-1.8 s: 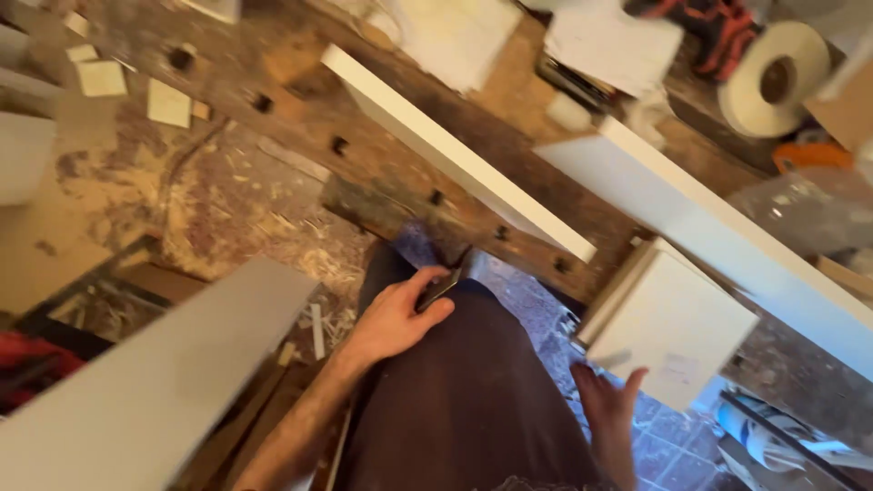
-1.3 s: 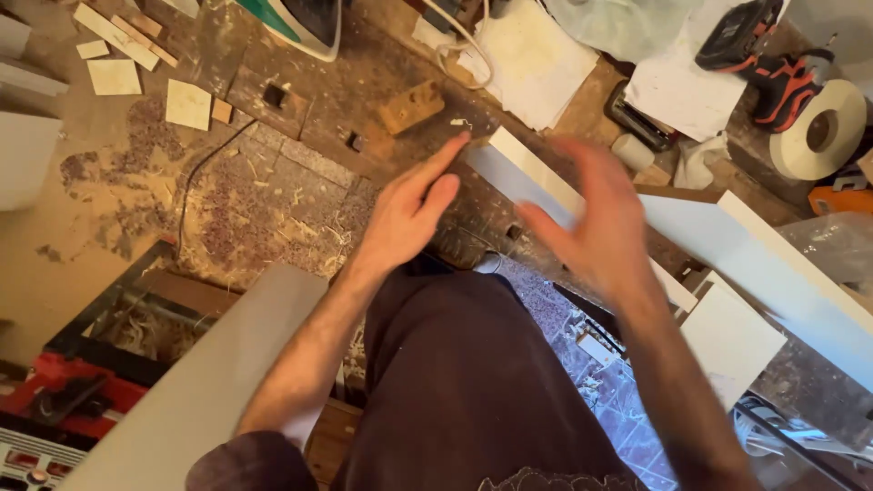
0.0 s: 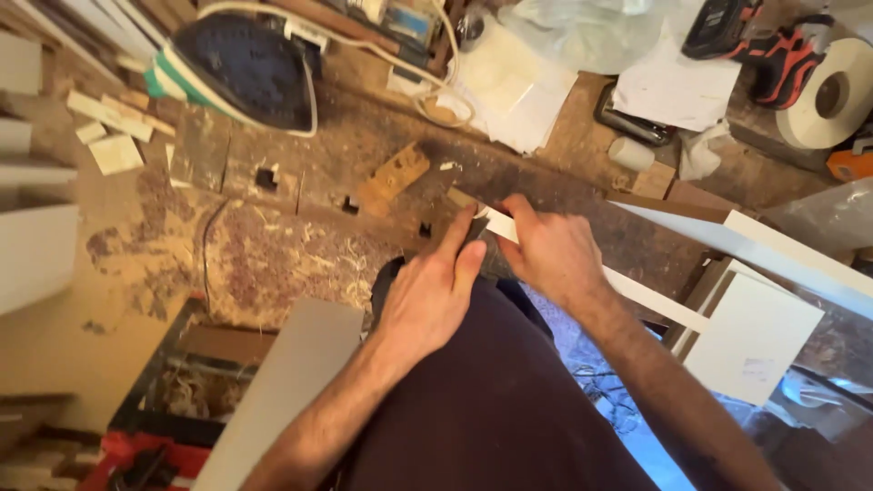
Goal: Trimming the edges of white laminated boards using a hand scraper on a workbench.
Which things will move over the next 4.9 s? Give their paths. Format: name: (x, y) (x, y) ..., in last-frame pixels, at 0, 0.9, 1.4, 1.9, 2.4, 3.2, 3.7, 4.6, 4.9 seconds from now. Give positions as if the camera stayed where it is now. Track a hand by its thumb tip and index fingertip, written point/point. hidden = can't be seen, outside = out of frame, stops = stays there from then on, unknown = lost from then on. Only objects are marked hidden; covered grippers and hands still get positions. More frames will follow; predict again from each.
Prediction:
wooden-handled scraper chisel: (475, 232) (352, 314) (356, 270) (360, 262) (366, 285) (698, 277) (720, 277) (557, 291) (534, 273)
white laminated board: (593, 273) (551, 282) (575, 287) (577, 281) (595, 277) (678, 300) (671, 303) (657, 281) (612, 293)
curly white edge shaving: hidden hidden hidden hidden hidden (608, 235) (620, 223) (603, 197) (603, 197)
left hand: (473, 232)/(471, 201) (439, 320)/(459, 280) (434, 320)/(466, 293) (453, 309)/(479, 284) (518, 299)/(492, 279) (788, 306)/(720, 318) (803, 308)/(732, 319) (624, 312)/(619, 288) (626, 298)/(599, 270)
right hand: (501, 238)/(506, 204) (611, 331)/(619, 293) (644, 321)/(702, 287) (660, 275)/(689, 273) (671, 276)/(703, 276) (696, 293)/(726, 287) (688, 295)/(715, 279) (776, 323)/(755, 296) (665, 337)/(621, 310)

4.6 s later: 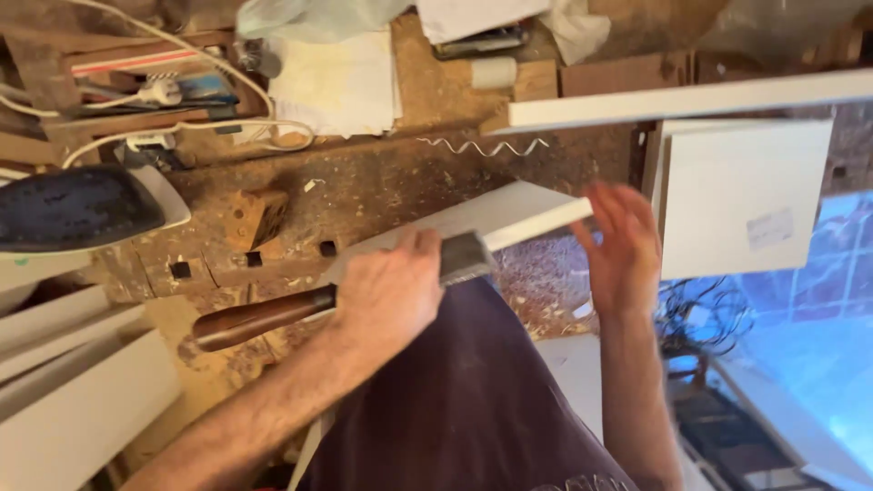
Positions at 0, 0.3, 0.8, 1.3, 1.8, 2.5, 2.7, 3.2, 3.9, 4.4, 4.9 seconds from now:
wooden-handled scraper chisel: (341, 295) (312, 288) (234, 283) (261, 314) (185, 348) (207, 321) (220, 300) (240, 287) (160, 351) (170, 296) (157, 287)
white laminated board: (457, 235) (440, 257) (490, 310) (583, 384) (408, 276) (355, 261) (384, 263) (398, 261) (417, 258) (435, 250) (458, 243)
left hand: (433, 282)/(427, 258) (402, 274)/(393, 251) (271, 264)/(281, 268) (274, 324)/(293, 278) (194, 352)/(213, 302) (212, 315)/(214, 260) (220, 307)/(223, 251) (228, 296)/(250, 253) (221, 329)/(262, 286) (252, 306)/(297, 273) (263, 302)/(304, 267)
right hand: (624, 217)/(608, 191) (507, 284)/(480, 267) (517, 352)/(525, 331) (603, 442)/(622, 413) (432, 301)/(424, 258) (340, 280)/(341, 236) (311, 261)/(313, 227) (327, 270)/(319, 238) (365, 293)/(363, 268) (478, 274)/(517, 241) (511, 251)/(553, 232)

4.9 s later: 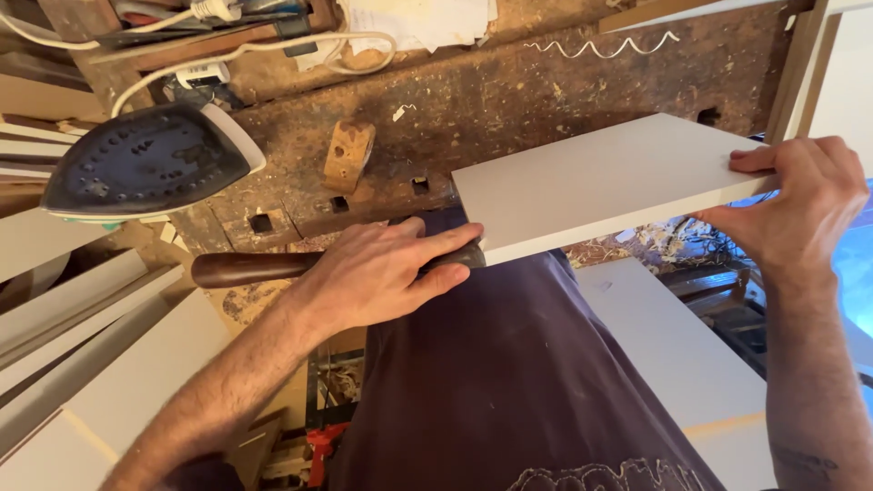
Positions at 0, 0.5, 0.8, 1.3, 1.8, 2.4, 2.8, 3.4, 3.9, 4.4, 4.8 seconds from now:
wooden-handled scraper chisel: (334, 265) (405, 270) (576, 220) outside outside outside outside outside (743, 284) (569, 240) outside
white laminated board: (607, 184) (622, 177) (675, 165) (673, 162) (684, 171) (696, 175) (693, 169) (665, 174) (683, 188) (620, 239) outside
curly white edge shaving: (603, 48) (603, 48) (603, 48) (603, 48) (603, 48) (603, 48) (603, 48) (684, 93) hidden hidden hidden
left hand: (463, 273)/(479, 228) (566, 236)/(515, 236) (649, 207)/(583, 219) (708, 181)/(627, 189) outside/(768, 171) outside/(807, 148) (643, 242)/(638, 186) (607, 230)/(615, 189) (647, 255)/(628, 213) (509, 222)/(484, 223) (569, 230)/(551, 227)
right hand: (682, 190)/(743, 164) (671, 183)/(748, 155) (723, 187)/(816, 119) (702, 155)/(783, 134) (737, 146)/(793, 128) (753, 157)/(801, 121) (738, 136)/(747, 98) (738, 137)/(752, 94) (709, 253)/(679, 231) (651, 289)/(638, 278) (865, 303)/(866, 275)

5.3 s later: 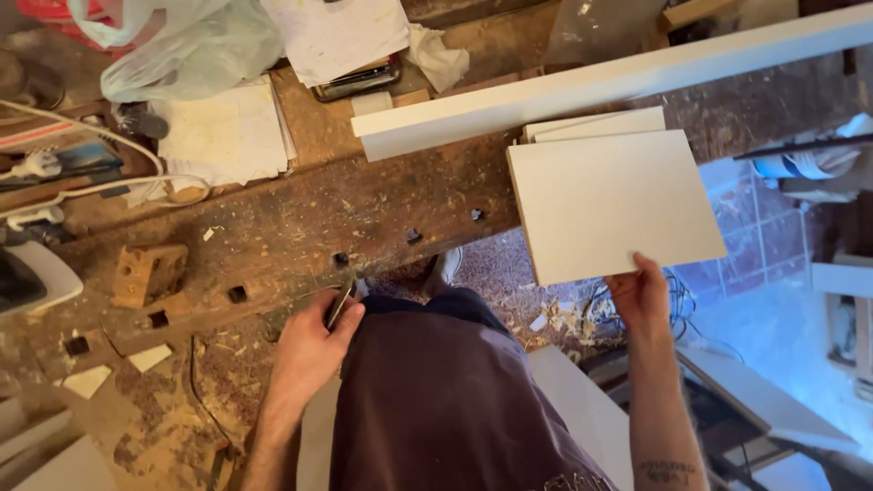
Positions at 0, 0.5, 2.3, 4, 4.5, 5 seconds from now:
wooden-handled scraper chisel: (337, 308) (386, 281) (268, 247) (268, 247) (268, 247) hidden
white laminated board: (614, 205) (611, 196) (611, 196) (601, 295) (492, 451) (292, 479)
stack of white laminated boards: (597, 131) (597, 131) (597, 131) (590, 290) (483, 442) (288, 461)
left hand: (362, 309)/(356, 310) (415, 276)/(391, 285) (493, 231)/(464, 222) (602, 345)/(571, 336) outside/(505, 476) outside
right hand: (638, 254)/(630, 249) (644, 260)/(625, 272) outside unknown

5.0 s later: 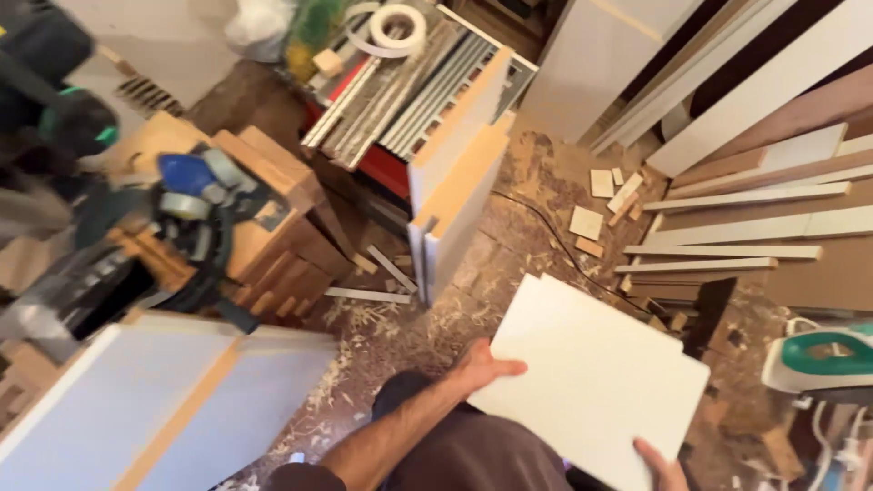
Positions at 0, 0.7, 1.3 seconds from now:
white laminated board: (593, 382) (632, 106) (549, 6)
stack of white laminated boards: (589, 375) (627, 106) (542, 8)
left hand: (524, 370)/(515, 357) (581, 152)/(567, 161) (529, 69)/(512, 105)
right hand: (648, 427)/(645, 412) (685, 149)/(674, 155) (574, 39)/(566, 48)

